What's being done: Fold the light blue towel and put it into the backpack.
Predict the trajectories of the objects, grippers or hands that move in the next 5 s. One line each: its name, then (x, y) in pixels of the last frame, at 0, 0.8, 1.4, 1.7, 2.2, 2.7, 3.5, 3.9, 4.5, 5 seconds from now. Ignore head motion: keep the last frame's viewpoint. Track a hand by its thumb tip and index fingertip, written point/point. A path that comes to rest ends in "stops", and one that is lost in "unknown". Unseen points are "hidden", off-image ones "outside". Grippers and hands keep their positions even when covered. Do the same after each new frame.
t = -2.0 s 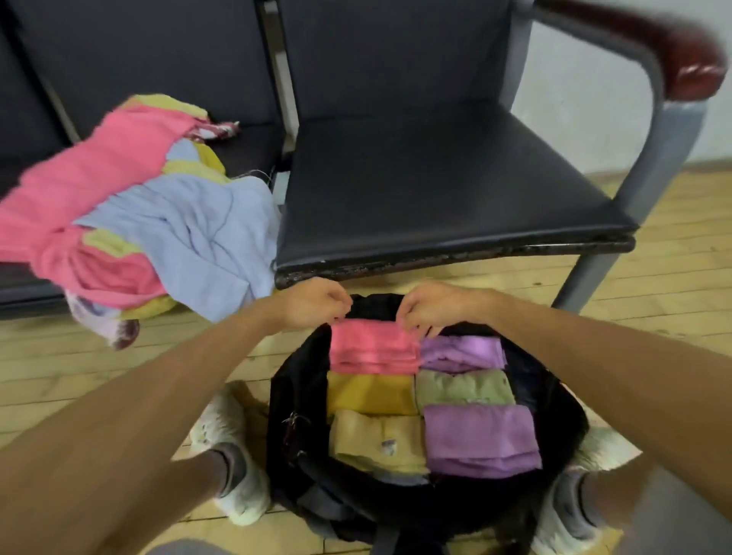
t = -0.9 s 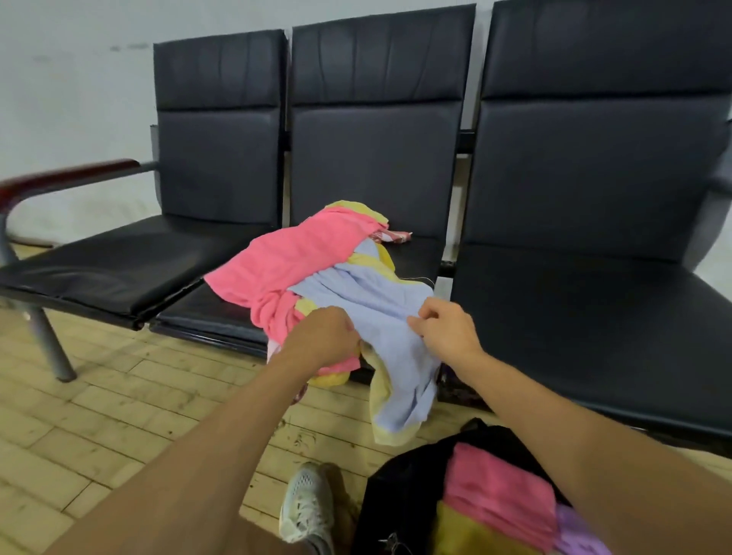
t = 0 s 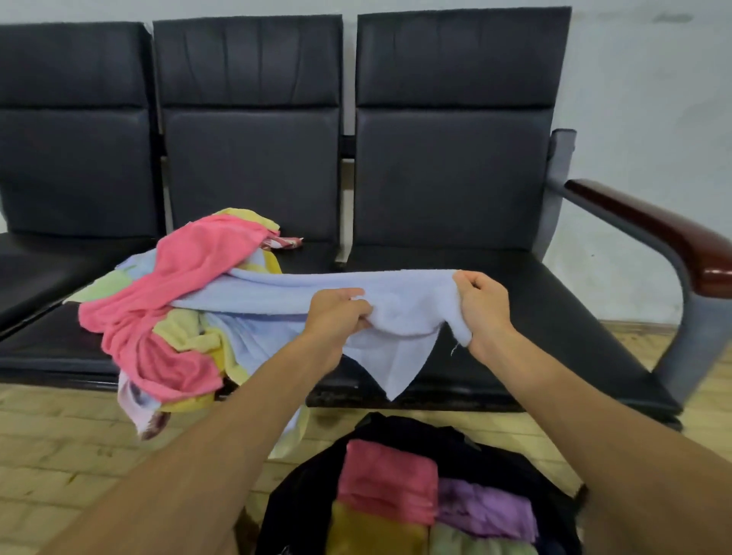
light blue striped towel: (343, 293) (355, 325) (402, 335) (389, 330) (396, 364) (401, 388) (408, 400) (435, 404) (440, 415) (430, 406)
left hand: (368, 307)/(367, 295) (344, 354)/(351, 334) (428, 358)/(426, 356) (431, 367)/(416, 367) (361, 362)/(355, 361) (345, 419)/(340, 407) (346, 361)/(357, 369) (376, 374)/(372, 335) (321, 329)/(318, 346) (307, 310)/(318, 300)
right hand: (459, 276)/(446, 277) (410, 353)/(408, 324) (521, 354)/(531, 362) (460, 350)/(460, 336) (464, 367)/(484, 374) (478, 363)/(475, 356) (475, 349)/(456, 350) (526, 360)/(523, 337) (556, 347)/(556, 345) (597, 346)/(574, 321)

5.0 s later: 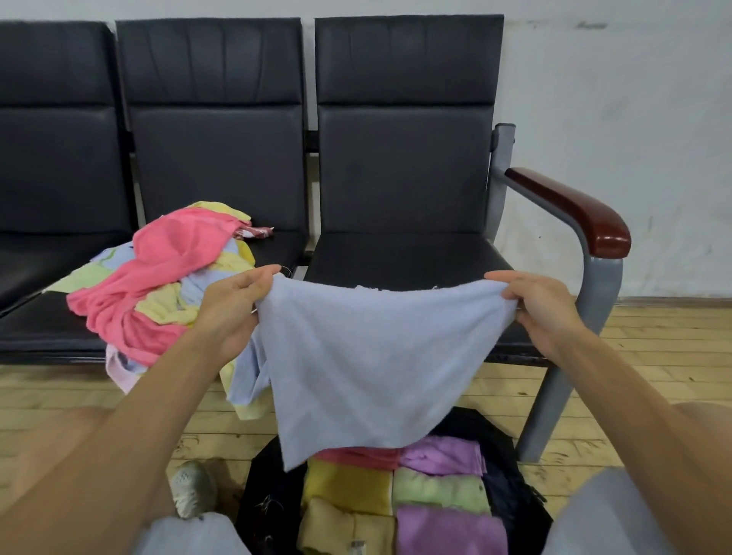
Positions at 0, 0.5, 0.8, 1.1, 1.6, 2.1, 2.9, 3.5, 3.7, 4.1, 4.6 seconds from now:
light blue striped towel: (375, 349) (371, 350) (366, 363) (381, 361) (413, 424) (381, 325) (405, 331) (413, 307) (410, 310) (412, 326) (402, 308)
left hand: (272, 277)/(281, 268) (255, 274)/(260, 280) (265, 288)/(264, 299) (321, 279)/(325, 283) (295, 270)/(299, 273) (260, 254)/(267, 267) (292, 259)/(300, 268) (322, 228)/(326, 232) (338, 227)/(342, 234) (347, 289)/(347, 297) (335, 301)/(350, 299)
right hand: (505, 295)/(486, 276) (494, 291)/(491, 293) (467, 296)/(462, 299) (443, 314)/(444, 320) (504, 278)/(491, 281) (513, 268)/(512, 271) (526, 251)/(525, 250) (486, 221)/(478, 227) (473, 219)/(467, 224) (468, 275)/(464, 280) (456, 290)/(445, 295)

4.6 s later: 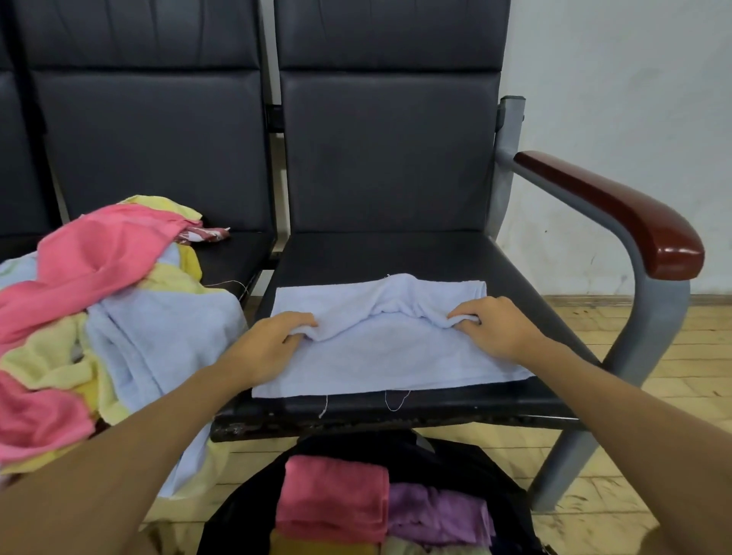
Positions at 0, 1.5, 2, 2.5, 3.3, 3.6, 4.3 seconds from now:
light blue striped towel: (389, 341) (379, 344) (383, 347) (428, 371) (426, 366) (415, 356) (401, 356)
left hand: (299, 334)/(320, 329) (272, 329)/(255, 322) (280, 301)/(288, 302) (457, 317)/(458, 333) (390, 356)/(374, 353) (374, 331)/(357, 297) (352, 360)/(333, 349)
right hand: (460, 316)/(446, 321) (479, 334)/(500, 336) (481, 339)/(480, 347) (481, 351)/(476, 355) (457, 337)/(458, 350) (461, 326)/(448, 316) (446, 351)/(457, 344)

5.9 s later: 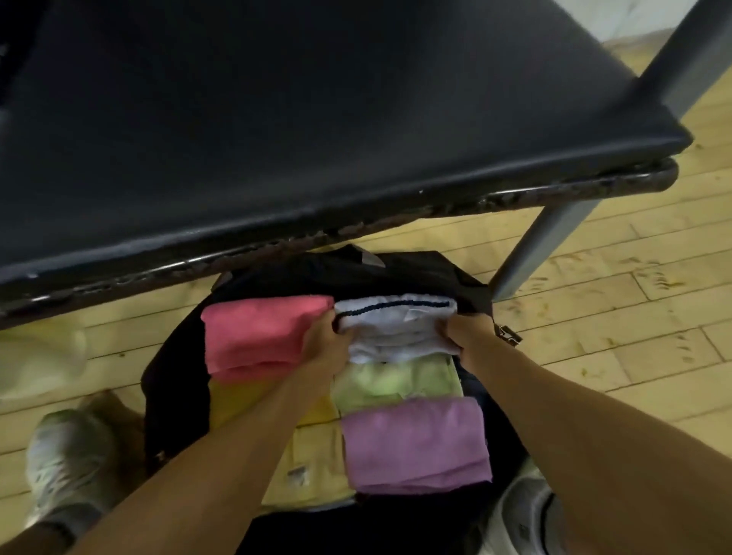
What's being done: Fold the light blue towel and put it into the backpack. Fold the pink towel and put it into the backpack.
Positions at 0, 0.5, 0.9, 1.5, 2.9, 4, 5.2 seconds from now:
pink towel: outside outside outside outside (35, 75) (196, 134) (266, 143)
left hand: (354, 322)/(339, 316) (345, 333)/(348, 331) (99, 323)/(150, 317) outside outside (170, 249)/(183, 167) outside
right hand: (437, 326)/(441, 320) (464, 327)/(469, 333) (306, 318)/(311, 318) outside outside (223, 104)/(249, 99) (342, 73)/(339, 109)

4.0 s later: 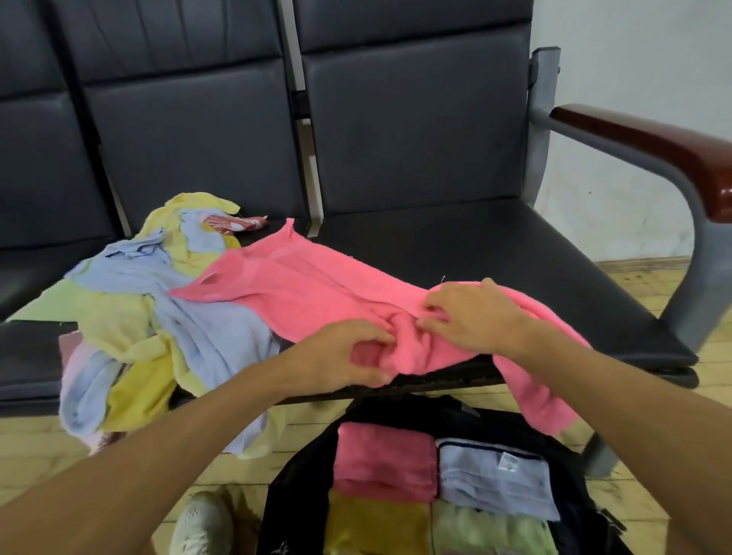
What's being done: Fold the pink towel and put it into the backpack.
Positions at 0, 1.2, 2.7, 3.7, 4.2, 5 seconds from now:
pink towel: (360, 307) (407, 322) (424, 424) (403, 425) (394, 404) (434, 428)
left hand: (390, 377)/(397, 338) (313, 279)/(329, 293) (268, 320)/(283, 311) (256, 357)/(245, 385) (248, 298)/(277, 309) (260, 284)/(274, 311)
right hand: (419, 313)/(424, 308) (480, 309)/(475, 321) (600, 262)/(594, 240) (563, 335)/(581, 359) (509, 295)/(497, 316) (598, 251)/(578, 252)

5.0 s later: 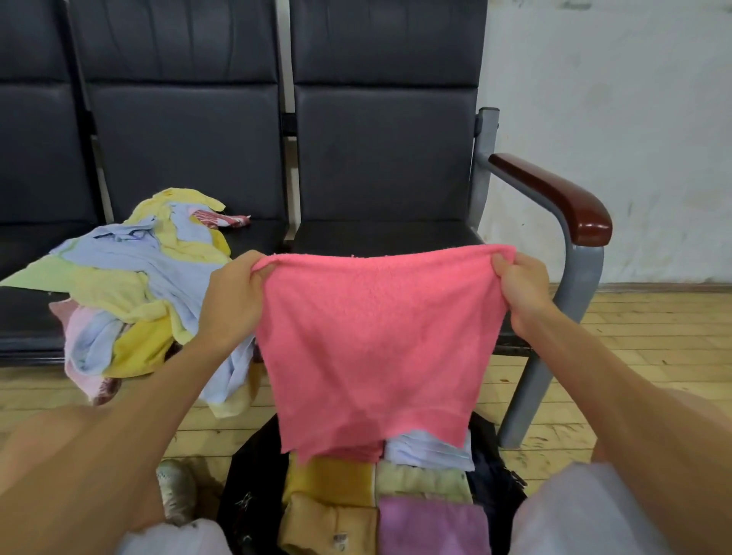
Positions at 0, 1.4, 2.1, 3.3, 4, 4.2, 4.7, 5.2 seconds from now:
pink towel: (377, 343) (370, 345) (369, 345) (378, 339) (387, 295) (388, 313) (386, 322) (380, 303)
left hand: (263, 256)/(270, 277) (245, 255)/(256, 270) (252, 266)/(250, 243) (250, 253)/(254, 253) (304, 223)/(307, 224) (302, 252)/(307, 252) (318, 308)/(328, 285) (324, 268)/(335, 274)
right hand: (495, 254)/(484, 255) (499, 244)/(487, 256) (488, 255)/(490, 238) (498, 255)/(496, 254) (465, 202)/(450, 206) (458, 223)/(443, 233) (443, 304)/(430, 291) (447, 261)/(434, 256)

